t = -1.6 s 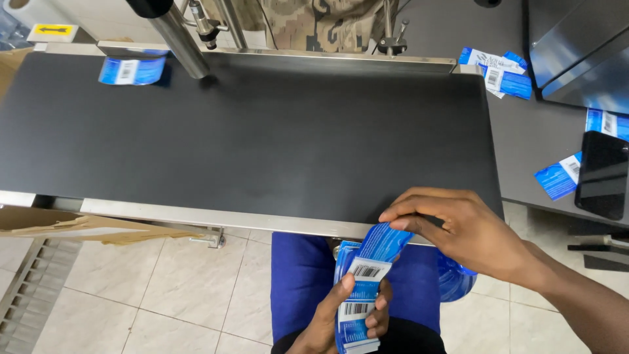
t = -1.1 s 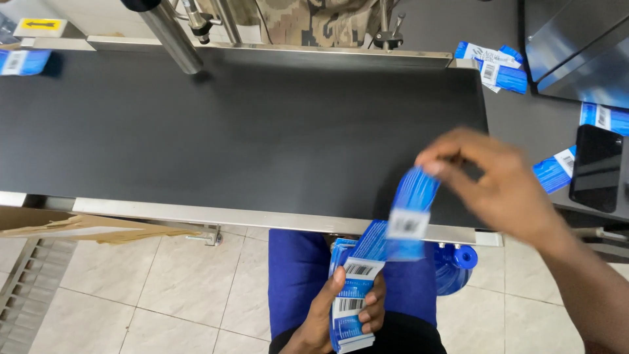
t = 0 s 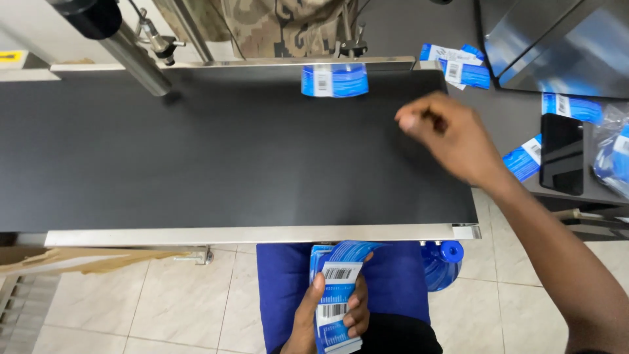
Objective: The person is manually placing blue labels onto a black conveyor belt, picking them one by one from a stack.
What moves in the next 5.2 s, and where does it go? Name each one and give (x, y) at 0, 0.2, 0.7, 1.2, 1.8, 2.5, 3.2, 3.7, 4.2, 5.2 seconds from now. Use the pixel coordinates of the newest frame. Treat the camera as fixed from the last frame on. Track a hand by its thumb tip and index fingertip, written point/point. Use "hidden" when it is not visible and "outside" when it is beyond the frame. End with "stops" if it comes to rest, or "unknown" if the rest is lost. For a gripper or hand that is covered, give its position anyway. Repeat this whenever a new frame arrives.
stack of blue labels: (335, 303) (340, 304) (337, 310) (336, 310) (145, 218) (169, 96) (125, 242) (246, 320) (299, 314) (310, 323)
blue barcode label: (334, 81) (334, 81) (334, 81) (334, 81) (334, 81) (195, 86) (195, 151) (310, 248) (362, 240) (364, 276)
blue barcode label: (343, 269) (347, 271) (350, 272) (347, 261) (402, 173) (426, 202) (420, 92) (390, 81) stops
left hand: (321, 274)/(368, 256) (326, 276)/(368, 270) (325, 279)/(366, 268) (324, 283)/(361, 290) (142, 207)/(159, 166) (156, 80)/(174, 87) (112, 231)/(163, 166) (238, 317)/(277, 259) (294, 289)/(328, 257) (319, 322)/(351, 270)
right hand: (404, 120)/(400, 119) (368, 248)/(353, 218) (362, 262)/(352, 249) (374, 236)/(366, 226) (426, 144)/(428, 139) (459, 177)/(457, 172) (442, 78)/(449, 64) (431, 64)/(436, 60) (370, 244)/(346, 200) (357, 278)/(335, 256)

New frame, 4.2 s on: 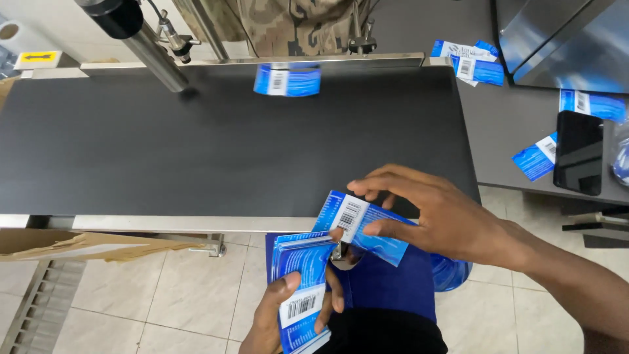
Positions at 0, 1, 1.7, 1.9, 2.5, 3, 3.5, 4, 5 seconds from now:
stack of blue labels: (302, 295) (310, 301) (281, 283) (281, 281) (279, 287) (283, 294) (299, 297) (309, 301) (325, 289)
blue barcode label: (364, 226) (359, 259) (411, 135) (421, 118) (383, 87) (267, 89) (267, 89) (267, 89) hidden
left hand: (297, 271)/(332, 244) (318, 299)/(352, 255) (281, 257)/(315, 218) (284, 258)/(316, 221) (280, 266)/(314, 231) (282, 270)/(322, 231) (293, 272)/(338, 279) (311, 281)/(350, 288) (314, 262)/(359, 251)
right hand: (370, 229)/(350, 188) (358, 262)/(338, 242) (424, 101)/(417, 93) (425, 83)/(417, 82) (366, 72)/(352, 72) (329, 114)/(318, 106) (310, 275)/(287, 261) (337, 257)/(327, 252) (449, 66)/(450, 55)

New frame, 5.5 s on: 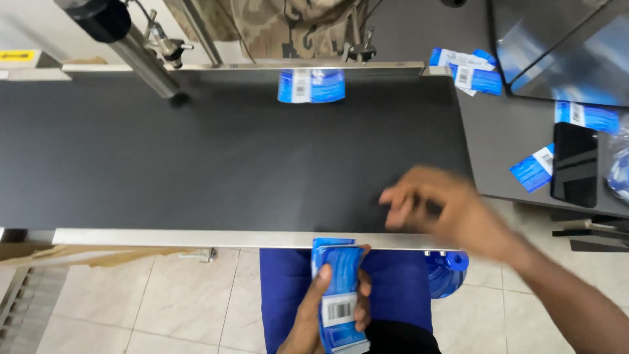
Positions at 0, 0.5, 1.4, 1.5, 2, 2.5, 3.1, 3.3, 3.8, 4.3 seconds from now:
stack of blue labels: (339, 298) (356, 313) (345, 307) (343, 307) (337, 296) (328, 277) (319, 292) (320, 294) (329, 301) (325, 298)
blue barcode label: hidden hidden (387, 172) (404, 126) (405, 81) (405, 81) (405, 81) (405, 81) (405, 81) hidden
left hand: (329, 267)/(367, 251) (349, 280)/(385, 309) (329, 269)/(381, 261) (328, 270)/(376, 257) (313, 257)/(367, 244) (300, 243)/(349, 224) (290, 272)/(319, 239) (281, 273)/(313, 242) (296, 272)/(332, 242) (279, 285)/(327, 233)
right hand: (396, 213)/(393, 210) (370, 275)/(365, 271) (418, 150)/(418, 141) (434, 116)/(437, 106) (447, 73)/(471, 81) (348, 351)/(335, 315) (374, 299)/(373, 281) (364, 322)/(358, 299) (379, 318)/(374, 300) (382, 304)/(377, 295)

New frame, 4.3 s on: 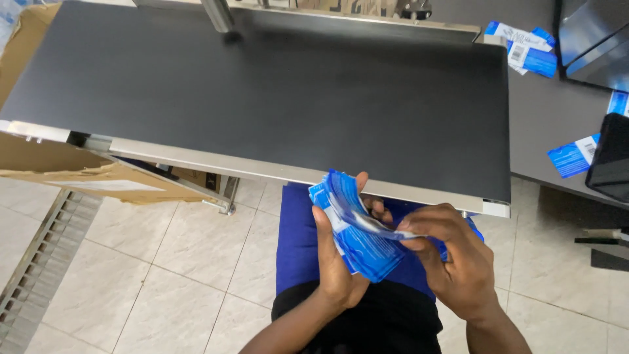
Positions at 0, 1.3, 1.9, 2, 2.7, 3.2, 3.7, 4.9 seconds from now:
stack of blue labels: (356, 228) (372, 252) (370, 247) (364, 243) (367, 235) (388, 252) (392, 259) (386, 254)
blue barcode label: hidden hidden (467, 69) (471, 61) (375, 26) (375, 26) (375, 26) hidden
blue barcode label: hidden hidden hidden hidden hidden (389, 241) (463, 69) outside
left hand: (315, 210)/(363, 176) (355, 218)/(401, 235) (361, 213)/(409, 216) (357, 212)/(403, 214) (354, 205)/(400, 199) (371, 212)/(412, 246) (379, 223)/(432, 225) (369, 225)/(410, 258)
right hand: (410, 238)/(406, 231) (385, 208)/(381, 205) (496, 61)/(498, 42) (500, 57)/(504, 32) (433, 152)/(439, 160) (408, 193)/(406, 193) (501, 59)/(500, 40) (399, 212)/(384, 208)

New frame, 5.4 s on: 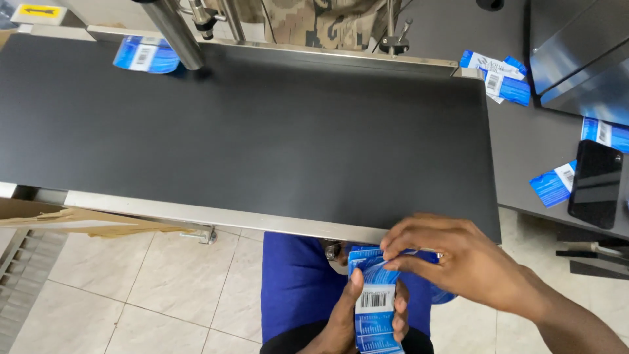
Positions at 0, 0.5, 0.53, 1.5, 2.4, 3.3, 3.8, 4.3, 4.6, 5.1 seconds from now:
stack of blue labels: (375, 303) (374, 303) (373, 303) (363, 297) (365, 310) (365, 301) (358, 297) (366, 296) (358, 318) (383, 322)
blue barcode label: hidden (414, 147) (415, 136) (352, 79) (352, 79) hidden hidden hidden hidden hidden
blue barcode label: hidden hidden hidden hidden hidden (433, 104) (415, 81) (415, 81) hidden hidden
left hand: (358, 270)/(401, 292) (356, 269)/(410, 262) (355, 268)/(408, 261) (343, 262)/(399, 255) (348, 270)/(393, 300) (348, 268)/(402, 264) (337, 262)/(391, 258) (345, 264)/(399, 302) (346, 283)/(385, 316) (343, 297)/(380, 293)
right hand: (389, 268)/(387, 264) (437, 127)/(440, 113) (440, 119)/(443, 105) (439, 107)/(436, 103) (371, 271)/(355, 263) (459, 84)/(461, 75) (458, 78)/(462, 68) (361, 269)/(337, 222) (357, 305)/(330, 244) (401, 315)/(399, 302)

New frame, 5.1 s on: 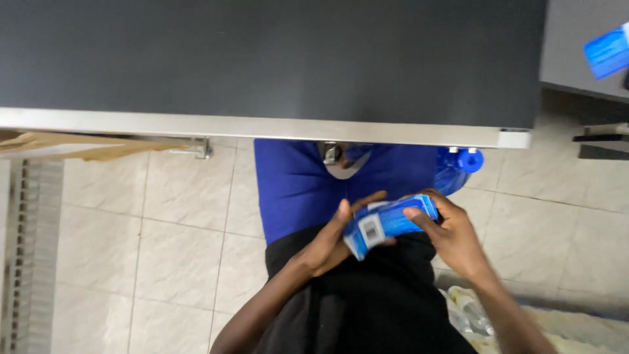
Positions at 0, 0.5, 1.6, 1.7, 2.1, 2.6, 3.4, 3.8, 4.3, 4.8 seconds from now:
stack of blue labels: (388, 222) (399, 206) (378, 199) (376, 197) (384, 211) (387, 210) (385, 201) (387, 199) (388, 183) (381, 193)
left hand: (345, 202)/(386, 194) (375, 195)/(373, 181) (373, 183)/(365, 171) (369, 182)/(359, 169) (392, 202)/(394, 175) (401, 198)/(403, 168) (383, 194)/(372, 170) (384, 190)/(389, 172) (384, 189)/(388, 169) (377, 195)/(380, 186)
right hand: (407, 214)/(405, 201) (417, 210)/(411, 199) (375, 198)/(375, 192) (376, 194)/(375, 195) (383, 188)/(381, 200) (386, 216)/(376, 212) (388, 201)/(386, 201) (385, 200)/(387, 208) (380, 201)/(379, 201) (385, 202)/(370, 202)

